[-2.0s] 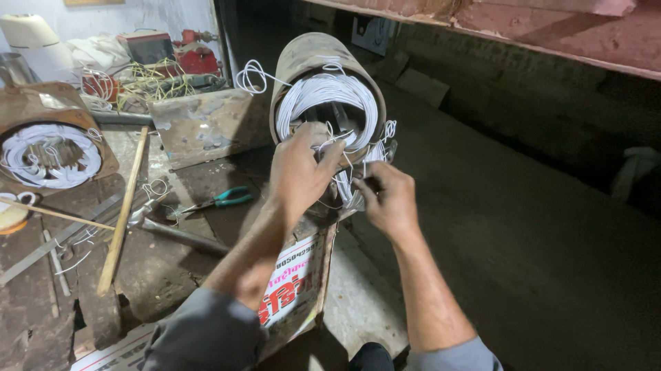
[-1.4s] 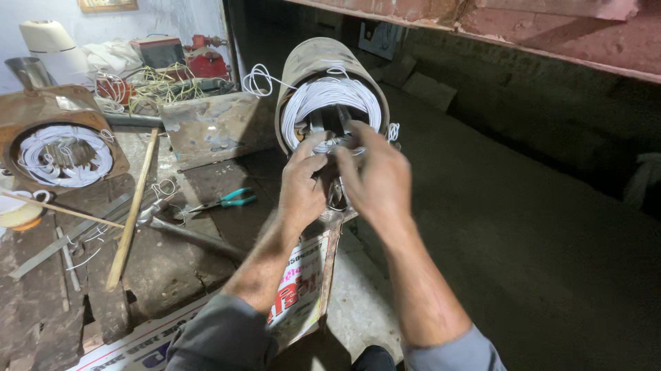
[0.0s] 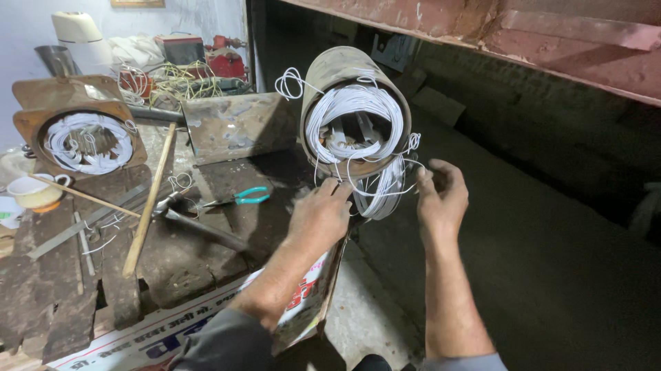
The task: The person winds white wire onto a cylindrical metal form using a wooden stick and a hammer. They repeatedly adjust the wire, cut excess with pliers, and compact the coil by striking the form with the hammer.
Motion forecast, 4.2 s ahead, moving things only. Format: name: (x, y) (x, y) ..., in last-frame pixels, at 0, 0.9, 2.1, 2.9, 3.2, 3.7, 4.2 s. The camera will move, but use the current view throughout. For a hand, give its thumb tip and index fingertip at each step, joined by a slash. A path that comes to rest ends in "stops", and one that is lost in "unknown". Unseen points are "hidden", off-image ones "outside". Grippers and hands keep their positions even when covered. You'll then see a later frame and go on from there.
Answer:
loose coil of white wire: (379, 190) (380, 189) (379, 189) (384, 187) (384, 186) (389, 183) (394, 182)
left hand: (351, 206)/(350, 187) (318, 206)/(325, 196) (326, 181)/(344, 190) (302, 162)/(335, 189) (317, 175)/(337, 198) (311, 180)/(322, 209) (329, 180)/(338, 220)
right hand: (421, 169)/(429, 161) (349, 257)/(353, 250) (331, 236)/(331, 232) (335, 214)/(339, 212) (332, 214)/(335, 204) (328, 194)/(334, 178) (331, 200)/(341, 180)

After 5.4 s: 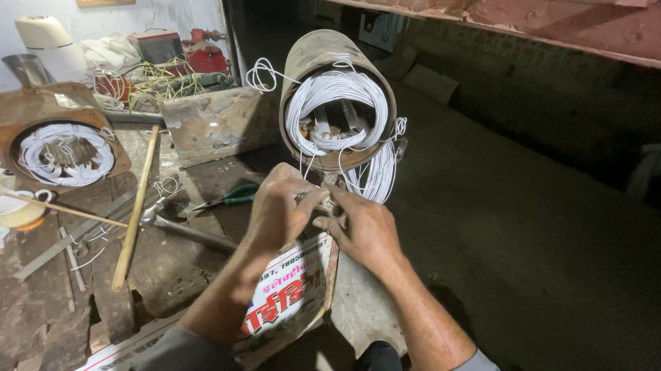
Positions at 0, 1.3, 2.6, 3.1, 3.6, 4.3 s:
teal-handled pliers: (227, 198) (227, 198) (227, 198) (237, 197) (335, 232) (386, 206)
left hand: (322, 192)/(315, 191) (336, 168)/(342, 156) (233, 205)/(224, 199) (235, 196)/(233, 188) (323, 227)/(319, 221) (311, 109)/(300, 81)
right hand: (318, 222)/(329, 185) (367, 164)/(355, 148) (407, 327)/(409, 320) (396, 337)/(402, 334) (341, 271)/(364, 253) (387, 225)/(382, 229)

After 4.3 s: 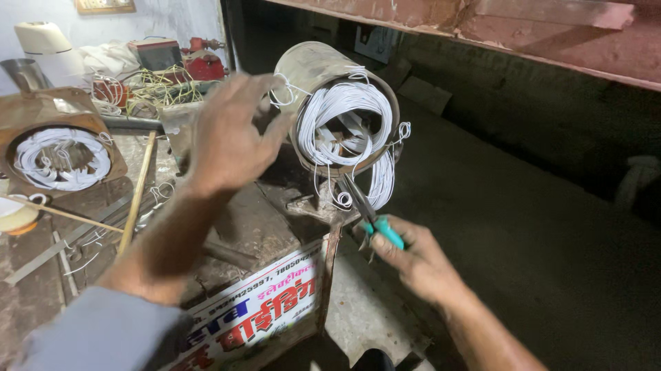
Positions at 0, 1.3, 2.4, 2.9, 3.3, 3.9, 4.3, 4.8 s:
teal-handled pliers: (372, 217) (353, 153) (373, 171) (382, 190) (429, 289) (317, 257) (307, 255) (443, 202)
white plastic strip: hidden (332, 153) (336, 156) (333, 161) (343, 246) (275, 223) (273, 223) (275, 205)
left hand: (291, 114)/(279, 85) (333, 116)/(331, 68) (339, 184)/(344, 76) (317, 157)/(340, 76) (327, 164)/(341, 75) (323, 124)/(340, 37) (319, 123)/(337, 59) (333, 136)/(348, 78)
right hand: (371, 238)/(366, 242) (372, 165)/(370, 138) (402, 179)/(396, 161) (415, 203)/(407, 178) (469, 288)/(460, 255) (303, 265)/(308, 278) (299, 268)/(305, 275) (438, 219)/(444, 222)

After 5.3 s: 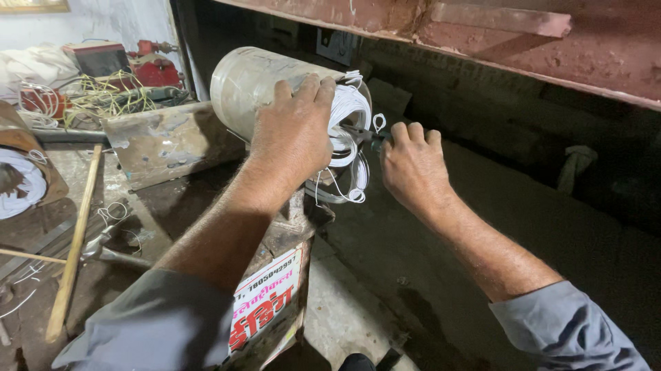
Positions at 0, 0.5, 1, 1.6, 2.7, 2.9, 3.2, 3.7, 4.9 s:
cylindrical metal stator with white windings: (289, 101) (293, 101) (296, 107) (299, 111) (316, 108) (298, 122) stops
teal-handled pliers: (372, 135) (364, 135) (364, 138) (390, 172) (291, 257) (311, 269) (296, 239) (245, 224) (253, 218)
white plastic strip: hidden hidden hidden (343, 158) (265, 236) (240, 222) stops
thick wooden stick: (75, 241) (75, 241) (75, 241) (75, 241) (75, 241) (75, 241) (75, 241) (59, 226) (146, 183)
left hand: (312, 134)/(324, 79) (306, 130)/(324, 73) (338, 169)/(344, 84) (342, 180)/(339, 93) (282, 137)/(315, 86) (207, 200)/(184, 169) (104, 315)/(92, 311) (109, 329)/(76, 303) (224, 245)/(204, 237)
right hand: (384, 149)/(394, 151) (374, 141)/(380, 132) (373, 150)/(376, 142) (415, 194)/(416, 183) (280, 262)/(290, 263) (303, 277)/(311, 279) (291, 249)/(305, 241) (246, 231)/(254, 223) (247, 223)/(260, 221)

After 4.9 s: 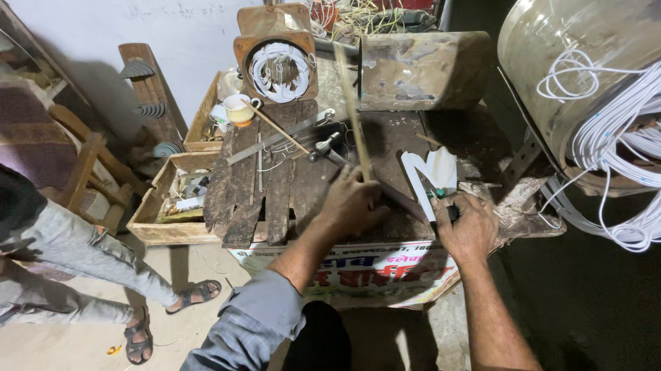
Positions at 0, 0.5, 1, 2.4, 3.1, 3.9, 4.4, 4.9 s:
teal-handled pliers: (438, 193) (441, 195) (439, 195) (441, 193) (441, 192) (441, 190) (456, 203) (529, 215)
thick wooden stick: (353, 115) (372, 123) stops
hammer with dark handle: (377, 183) (377, 183) (385, 201) (409, 196) stops
thin light wooden stick: (277, 127) (277, 127) (277, 127) (308, 149) (359, 159) (380, 177) stops
thin brown wooden stick: (253, 180) (253, 180) (253, 180) (253, 180) (253, 180) (267, 177) (364, 207) (454, 241)
left hand: (395, 209)/(380, 190) (363, 180)/(372, 137) (375, 190)/(402, 173) (328, 199)/(340, 188) (370, 226)/(384, 218) (307, 191)/(302, 181) (331, 240)/(330, 240) (428, 264)/(433, 239)
right hand: (429, 196)/(444, 199) (428, 199)/(442, 203) (433, 194)/(450, 194) (434, 207)/(443, 206) (433, 207)/(446, 205) (432, 203)/(445, 203) (461, 215)/(473, 198) (556, 267)/(570, 258)

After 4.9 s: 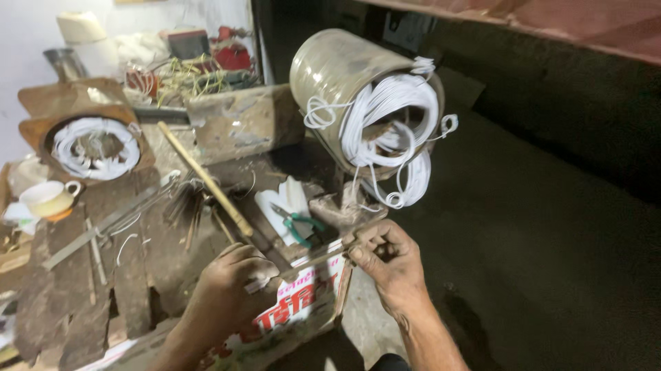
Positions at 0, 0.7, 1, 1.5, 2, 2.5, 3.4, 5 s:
thin brown wooden stick: (315, 260) (444, 202) (420, 178) (393, 170) (370, 154) (362, 148) (378, 138) hidden
left hand: (271, 292)/(267, 268) (380, 150)/(318, 109) (360, 138)/(339, 103) (350, 130)/(327, 109) (342, 128)/(324, 109) (348, 132)/(316, 113) (339, 156)/(317, 112) (337, 182)/(316, 120)
right hand: (352, 251)/(358, 241) (472, 233)/(487, 233) (442, 220)/(455, 224) (407, 210)/(418, 216) (381, 185)/(392, 187) (369, 176)/(377, 173) (373, 150)/(384, 150) (345, 152)/(353, 148)

